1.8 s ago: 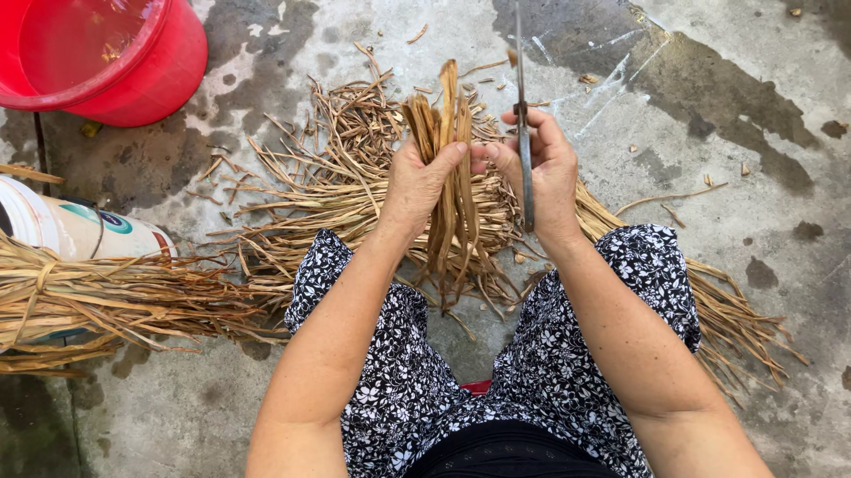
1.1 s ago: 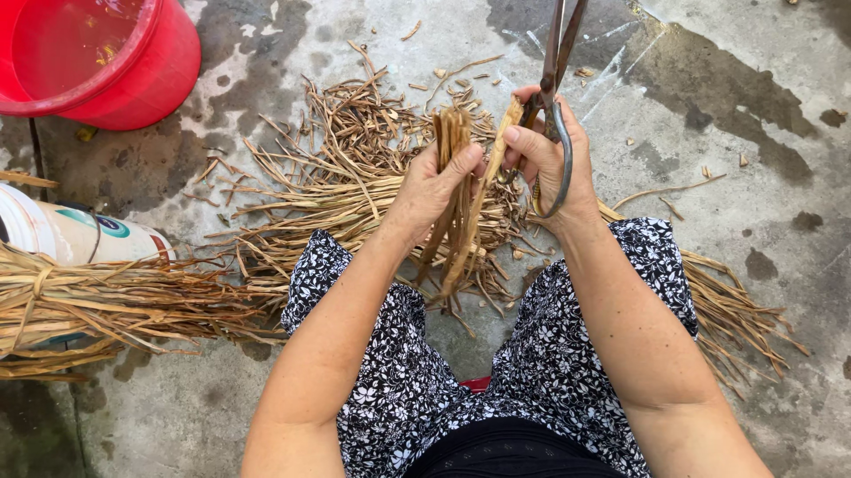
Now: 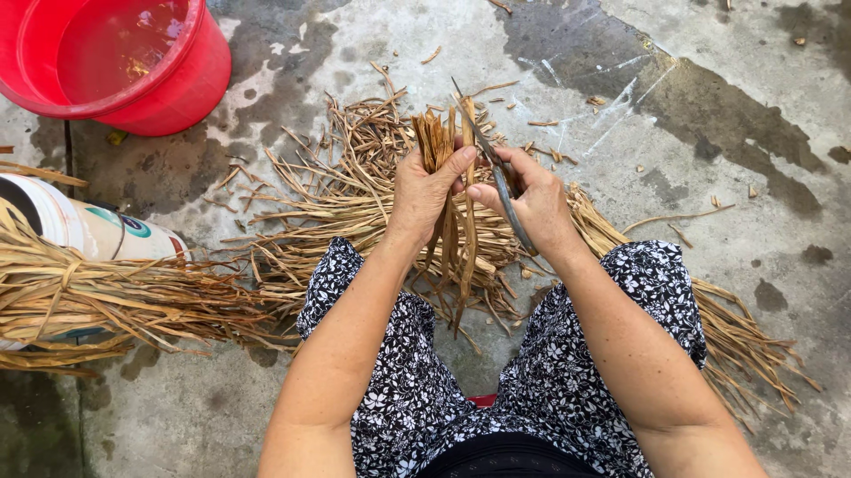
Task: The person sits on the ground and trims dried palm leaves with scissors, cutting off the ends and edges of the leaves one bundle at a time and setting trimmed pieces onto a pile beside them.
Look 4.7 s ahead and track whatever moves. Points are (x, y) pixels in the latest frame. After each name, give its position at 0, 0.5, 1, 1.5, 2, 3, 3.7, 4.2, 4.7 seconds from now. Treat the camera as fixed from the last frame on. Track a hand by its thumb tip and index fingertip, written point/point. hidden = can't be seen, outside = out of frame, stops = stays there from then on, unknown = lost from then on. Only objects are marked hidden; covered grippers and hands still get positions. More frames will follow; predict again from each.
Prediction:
large metal scissors: (496, 165) (513, 145) (518, 139) (503, 143) (513, 150) (503, 201) outside outside outside
bundle of dried palm leaves: (445, 193) (444, 185) (454, 204) (450, 204) (450, 212) (480, 237) (675, 170) (831, 230) outside
left hand: (469, 154)/(465, 146) (456, 146)/(457, 140) (489, 162)/(468, 144) (486, 172)/(477, 142) (489, 190)/(486, 171) (493, 197)/(502, 169) (491, 233)/(497, 223) (463, 227)/(470, 182) unknown
right hand: (470, 192)/(490, 159) (486, 171)/(499, 145) (480, 170)/(498, 135) (476, 165)/(493, 130) (494, 172)/(510, 125) (487, 227)/(491, 185) outside outside outside

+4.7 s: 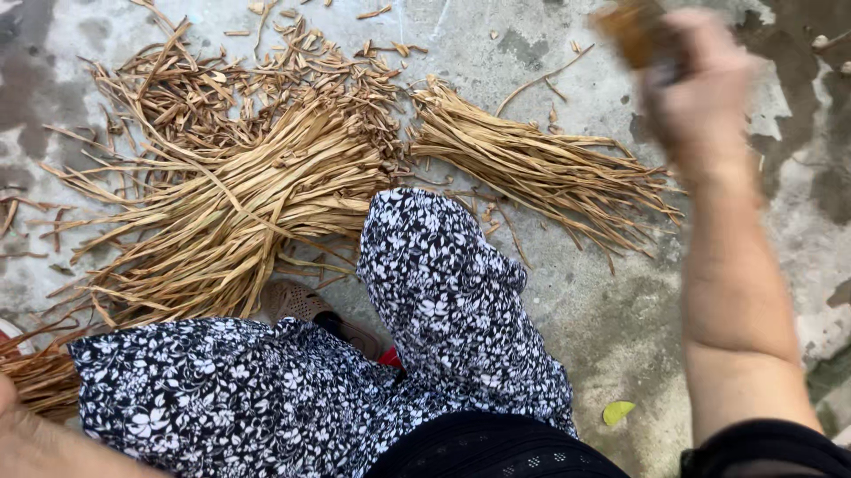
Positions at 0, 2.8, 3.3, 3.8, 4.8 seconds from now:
large metal scissors: (665, 60) hidden hidden hidden (344, 145)

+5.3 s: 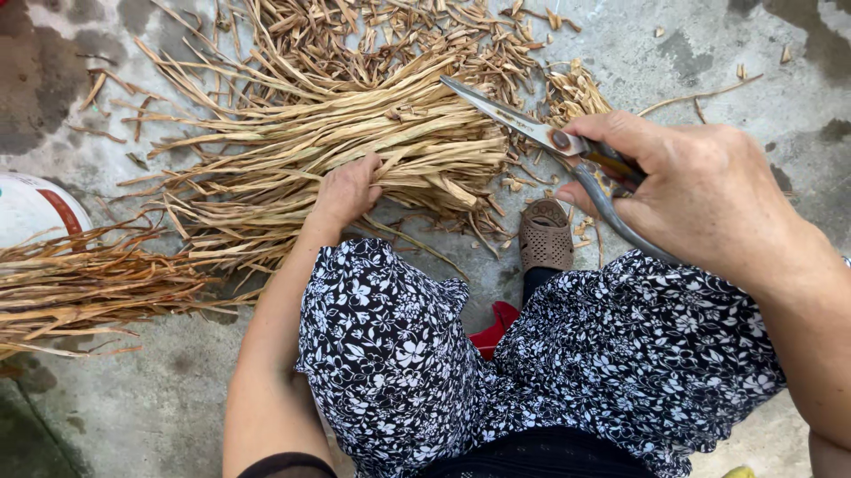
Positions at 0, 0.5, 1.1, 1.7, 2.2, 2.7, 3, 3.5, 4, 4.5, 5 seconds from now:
large metal scissors: (569, 149) (586, 91) (550, 60) (370, 59) outside (538, 132) (582, 76) (645, 61) (583, 78) (699, 27) (611, 105)
bundle of dried palm leaves: (372, 162) (307, 113) (484, 153) (336, 164) (342, 102) (313, 99) (311, 100) (194, 101) (406, 92) (419, 113) (419, 156)
left hand: (383, 186)/(379, 163) (336, 143)/(327, 142) (532, 219)/(499, 146) (381, 178)/(371, 146) (409, 125)/(408, 111) (386, 104)/(371, 81) (383, 85)/(372, 55) (252, 54)/(252, 49) (473, 88)/(475, 53) (469, 90)/(484, 97) (414, 71)/(508, 154)
right hand: (562, 194)/(575, 126) (576, 153)/(600, 86) (478, 119)/(488, 26) (374, 143)/(373, 51) (526, 81)/(536, 6) (510, 204)/(507, 122) (542, 150)/(542, 105) (602, 119)/(601, 74) (539, 150)/(546, 94) (615, 117)/(625, 62) (572, 187)/(579, 94)

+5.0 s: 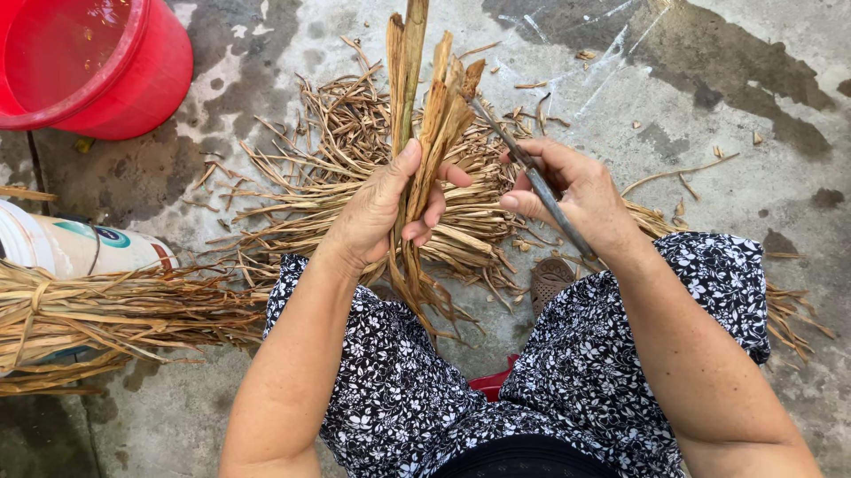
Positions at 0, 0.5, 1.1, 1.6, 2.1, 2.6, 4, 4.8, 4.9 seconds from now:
large metal scissors: (523, 159) (523, 163) (572, 119) (589, 105) (552, 108) (483, 149) (527, 117) (579, 98) (579, 99)
bundle of dried palm leaves: (415, 179) (403, 174) (459, 182) (443, 179) (445, 177) (419, 170) (438, 178) (486, 187) (479, 187)
left hand: (409, 139)/(464, 183) (417, 142)/(450, 175) (481, 187)/(485, 193) (466, 176)/(470, 178) (476, 181)/(479, 170) (449, 157)/(442, 148) (458, 164)/(467, 159) (481, 185)/(499, 199) (475, 180)/(493, 202)
right hand: (505, 202)/(509, 156) (500, 203)/(508, 172) (515, 154)/(546, 113) (536, 144)/(553, 102) (499, 150)/(523, 105) (450, 199)/(490, 137) (485, 154)/(505, 114) (522, 124)/(548, 91) (521, 131)/(545, 95)

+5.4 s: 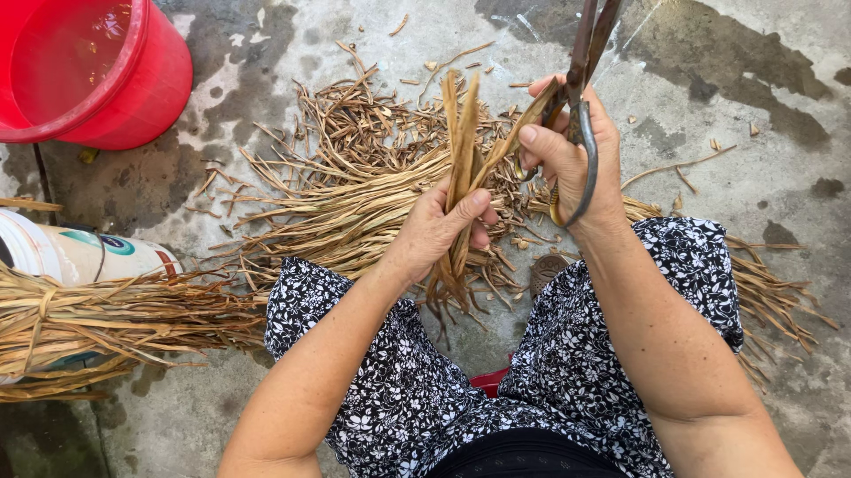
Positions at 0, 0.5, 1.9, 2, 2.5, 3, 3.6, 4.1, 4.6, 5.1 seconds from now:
large metal scissors: (576, 90) (607, 78) (542, 113) (543, 111) (515, 165) (533, 145) (564, 117) (584, 103) (601, 92) (573, 111)
bundle of dried palm leaves: (460, 193) (436, 190) (457, 184) (457, 183) (408, 173) (410, 182) (452, 195) (446, 209) (438, 206) (446, 213)
left hand: (480, 193)/(488, 195) (453, 172)/(464, 182) (473, 184)/(478, 165) (475, 185)/(478, 163) (434, 171)/(433, 165) (440, 180)/(441, 172) (471, 204)/(447, 190) (460, 186)/(475, 189) (456, 183)/(464, 186) (473, 202)/(482, 202)
right hand: (522, 133)/(538, 92) (572, 127)/(564, 92) (496, 156)/(514, 114) (495, 155)/(514, 115) (496, 205)/(495, 154) (506, 184)/(512, 161) (518, 153)/(535, 106) (538, 146)/(548, 99) (556, 135)/(563, 94) (521, 148)/(531, 110)

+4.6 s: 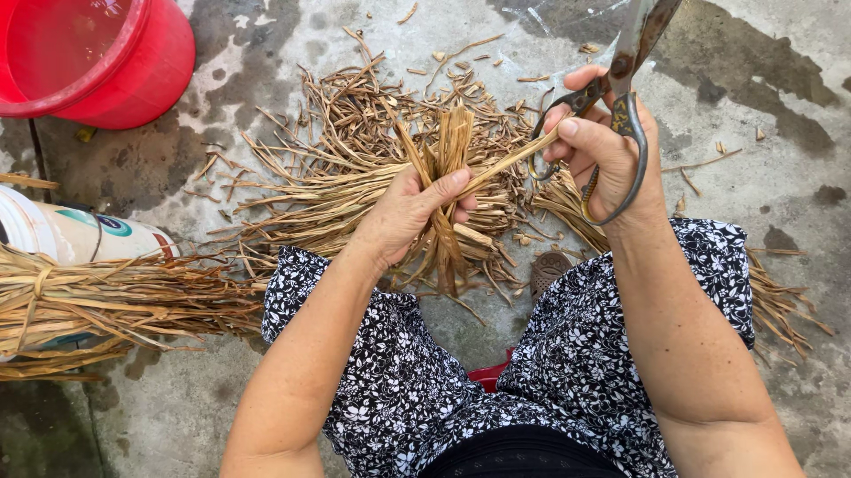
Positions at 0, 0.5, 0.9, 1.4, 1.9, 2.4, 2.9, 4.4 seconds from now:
large metal scissors: (617, 82) (587, 102) (539, 122) (541, 122) (575, 105) (565, 113) (494, 153) (538, 140)
bundle of dried palm leaves: (443, 197) (450, 203) (435, 180) (449, 194) (455, 199) (455, 200) (439, 180) (443, 178)
left hand: (462, 173)/(469, 176) (479, 193)/(487, 193) (450, 159)/(463, 164) (468, 174)/(480, 174) (485, 200)/(496, 180) (483, 188)/(485, 177) (454, 158)/(457, 149) (476, 182)/(455, 165)
right hand: (568, 126)/(577, 83) (531, 138)/(543, 99) (490, 168)/(504, 124) (499, 158)/(515, 124) (519, 144)/(543, 101) (515, 146)/(536, 105) (466, 195)/(487, 143) (501, 188)/(514, 129)

